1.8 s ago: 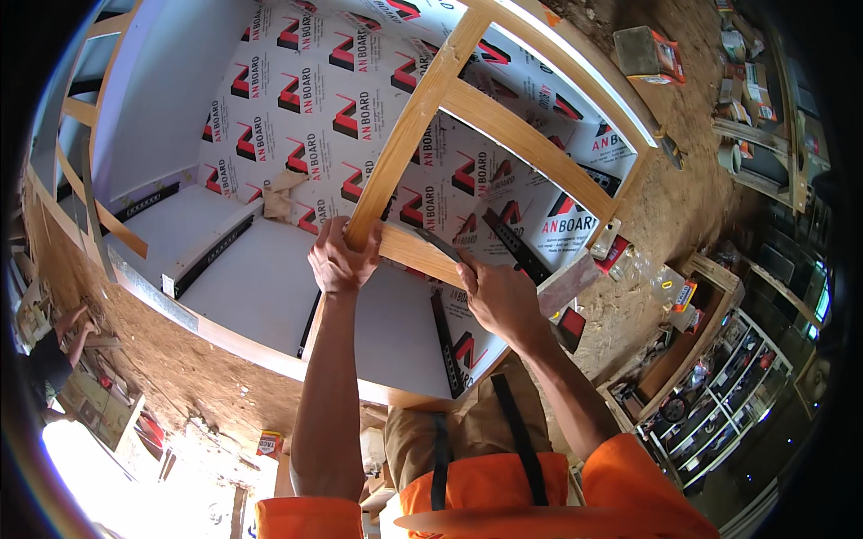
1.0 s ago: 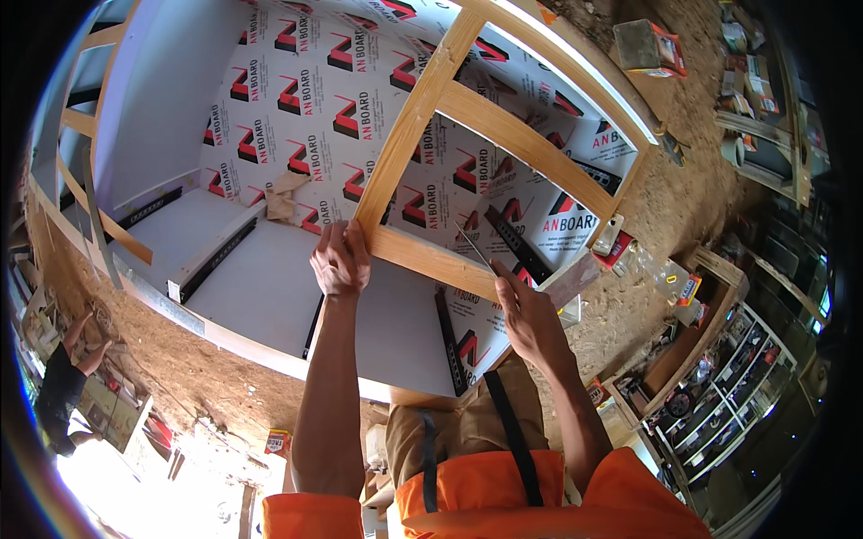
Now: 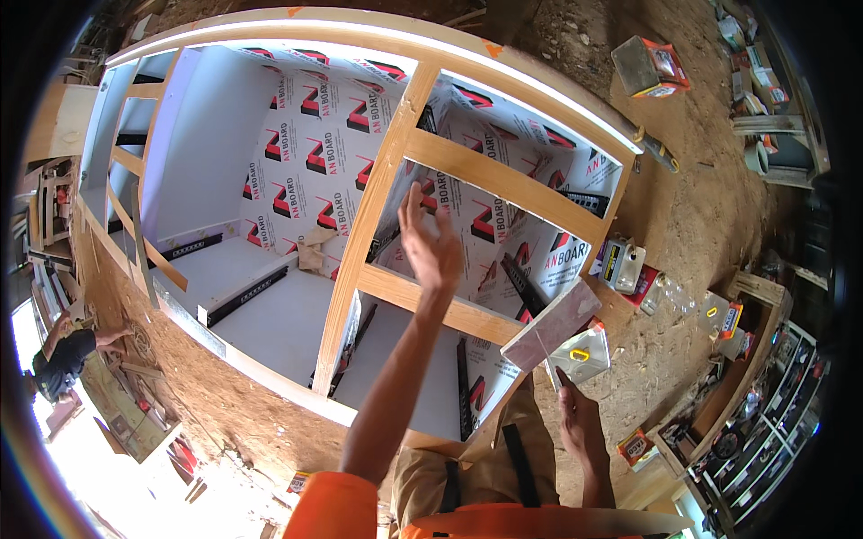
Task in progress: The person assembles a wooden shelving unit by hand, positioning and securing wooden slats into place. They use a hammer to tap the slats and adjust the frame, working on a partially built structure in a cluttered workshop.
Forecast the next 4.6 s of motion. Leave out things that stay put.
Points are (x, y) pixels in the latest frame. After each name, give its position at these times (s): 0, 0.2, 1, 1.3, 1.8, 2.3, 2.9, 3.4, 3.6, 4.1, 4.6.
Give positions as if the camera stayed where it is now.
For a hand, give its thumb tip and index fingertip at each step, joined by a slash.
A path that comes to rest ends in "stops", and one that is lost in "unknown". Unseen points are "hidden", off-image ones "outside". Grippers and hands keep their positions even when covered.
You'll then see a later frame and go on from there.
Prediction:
steel try square with red handle: (554, 376) (552, 376) (541, 379) (534, 381) (518, 378) (513, 382) (504, 387) (461, 398) (455, 403) (450, 407) (489, 375)
left hand: (437, 213)/(415, 186) (436, 158)/(416, 159) (422, 182)/(431, 189) (390, 239)/(368, 228) (375, 238)/(357, 215) (366, 266)/(351, 244) (351, 311)/(337, 297) (355, 295)/(338, 293) (359, 288)/(342, 281) (363, 289)/(344, 283) (383, 236)/(364, 216)
right hand: (563, 387)/(559, 371) (560, 391)/(554, 375) (552, 392)/(545, 372) (538, 394)/(535, 380) (523, 395)/(518, 373) (516, 397)/(512, 380) (511, 405)/(505, 388) (471, 417)/(469, 398) (467, 423)/(464, 404) (455, 424)/(457, 404) (482, 389)/(487, 351)

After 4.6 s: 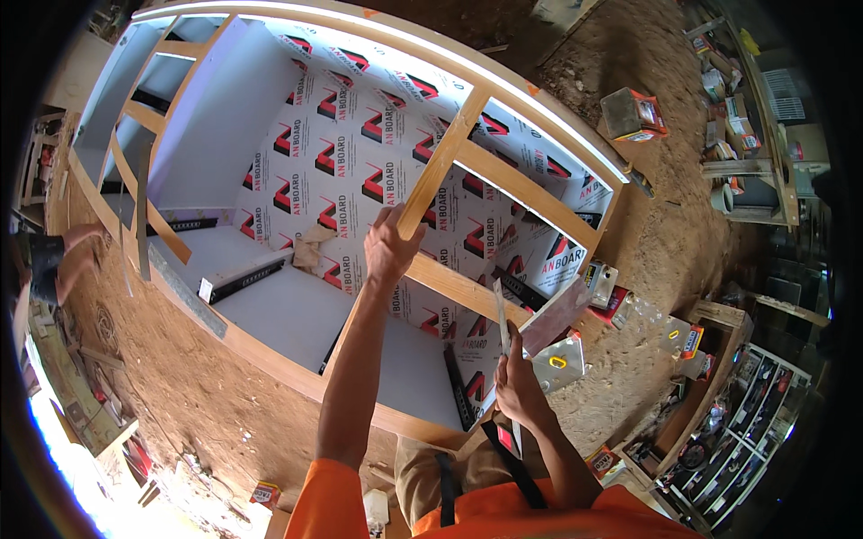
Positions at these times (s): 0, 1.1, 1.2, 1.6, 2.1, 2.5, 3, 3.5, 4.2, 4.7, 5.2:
steel try square with red handle: (507, 353) (401, 286) (399, 285) (408, 291) (413, 289) (412, 290) (419, 290) (432, 295) (431, 278) (423, 277) (416, 277)
right hand: (500, 367)/(507, 330) (444, 203)/(416, 213) (443, 201)/(419, 211) (432, 198)/(425, 220) (438, 197)/(426, 222) (436, 198)/(422, 221) (448, 201)/(427, 222) (458, 213)/(445, 226) (453, 197)/(431, 211) (448, 198)/(430, 210) (444, 201)/(418, 211)

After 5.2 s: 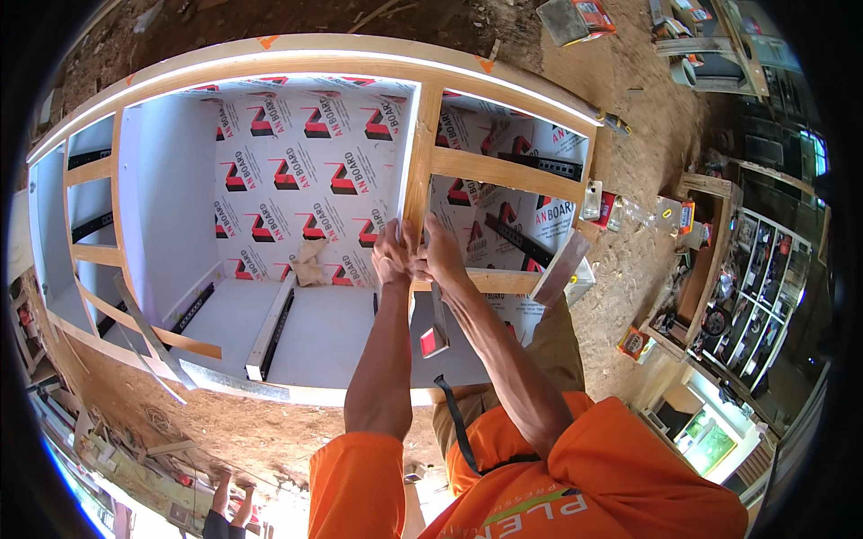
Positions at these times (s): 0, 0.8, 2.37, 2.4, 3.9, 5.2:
steel try square with red handle: (437, 296) (436, 297) (487, 381) (488, 381) (412, 313) (438, 325)
left hand: (408, 223)/(397, 222) (409, 222)/(397, 221) (409, 208)/(388, 206) (408, 205)/(386, 205) (382, 355)/(372, 362) (369, 337)/(367, 335)
right hand: (433, 213)/(413, 234) (431, 213)/(412, 230) (496, 387)/(483, 391) (497, 387)/(484, 390) (421, 303)/(420, 316) (485, 297)/(488, 299)

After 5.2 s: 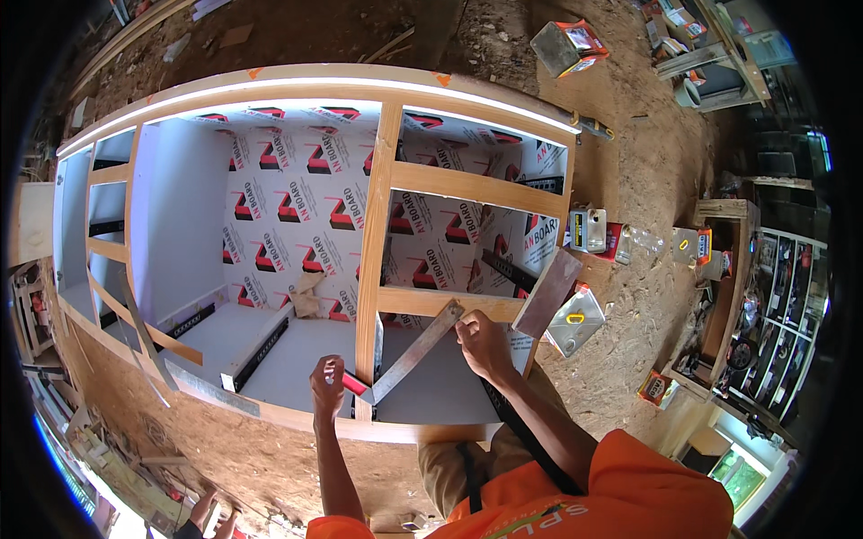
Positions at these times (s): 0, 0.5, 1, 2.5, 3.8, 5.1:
steel try square with red handle: (411, 354) (415, 352) (431, 341) stops
metal file with black and yellow handle: (558, 112) (543, 110) (543, 114) (474, 499) (382, 276) (386, 274)
left hand: (340, 361)/(340, 360) (381, 385)/(372, 377) (409, 430)/(399, 423) (311, 423)/(303, 418) (344, 102)/(355, 61) (344, 105)/(353, 65)
right hand: (457, 323)/(463, 327) (517, 107)/(523, 79) (537, 117)/(527, 101) (479, 510)/(462, 507) (380, 275)/(388, 263) (389, 253)/(394, 239)

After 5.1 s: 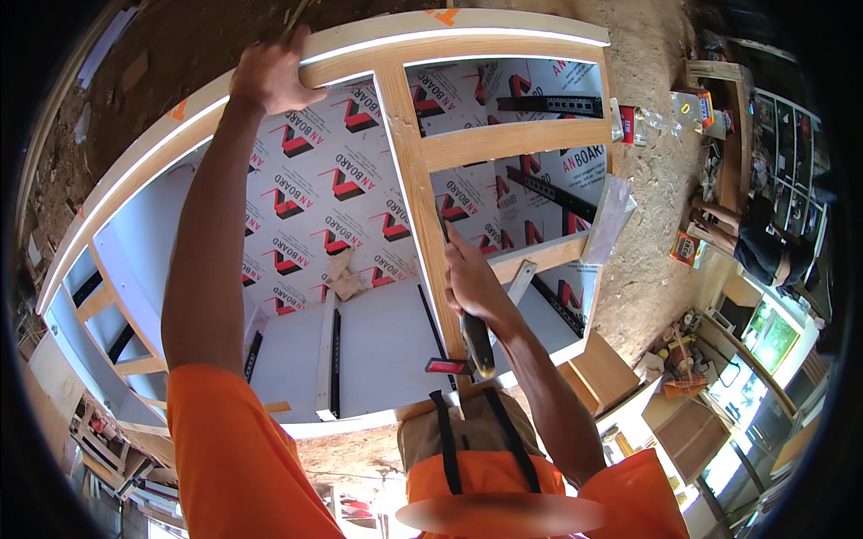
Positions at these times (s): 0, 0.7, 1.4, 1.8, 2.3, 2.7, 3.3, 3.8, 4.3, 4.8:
metal file with black and yellow handle: (456, 267) (458, 287) (468, 287) (458, 282) (469, 281) (469, 270) (483, 263) (486, 250) (457, 235) (482, 244)
right hand: (452, 246)/(445, 221) (455, 263)/(448, 241) (469, 283)/(457, 257) (453, 260)/(443, 239) (463, 258)/(456, 230) (450, 262)/(443, 237) (467, 239)/(451, 224) (458, 216)/(446, 219) (434, 206)/(435, 215) (462, 216)/(452, 219)

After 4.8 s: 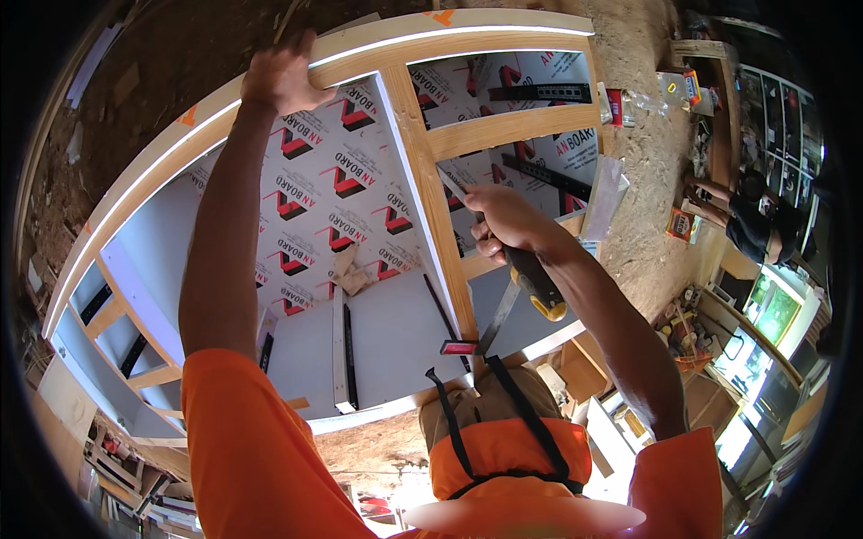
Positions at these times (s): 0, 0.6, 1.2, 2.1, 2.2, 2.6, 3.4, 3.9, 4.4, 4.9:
metal file with black and yellow handle: (489, 225) (484, 201) (466, 217) (481, 242) (482, 248) (458, 218) (455, 217) (466, 239) (474, 242) (462, 243)
right hand: (470, 200)/(460, 204) (451, 177)/(463, 182) (449, 192)/(446, 208) (470, 225)/(456, 225) (459, 241)/(450, 230) (442, 188)/(434, 201) (437, 196)/(433, 210) (450, 209)/(437, 218) (451, 196)/(440, 204) (448, 219)/(439, 220)

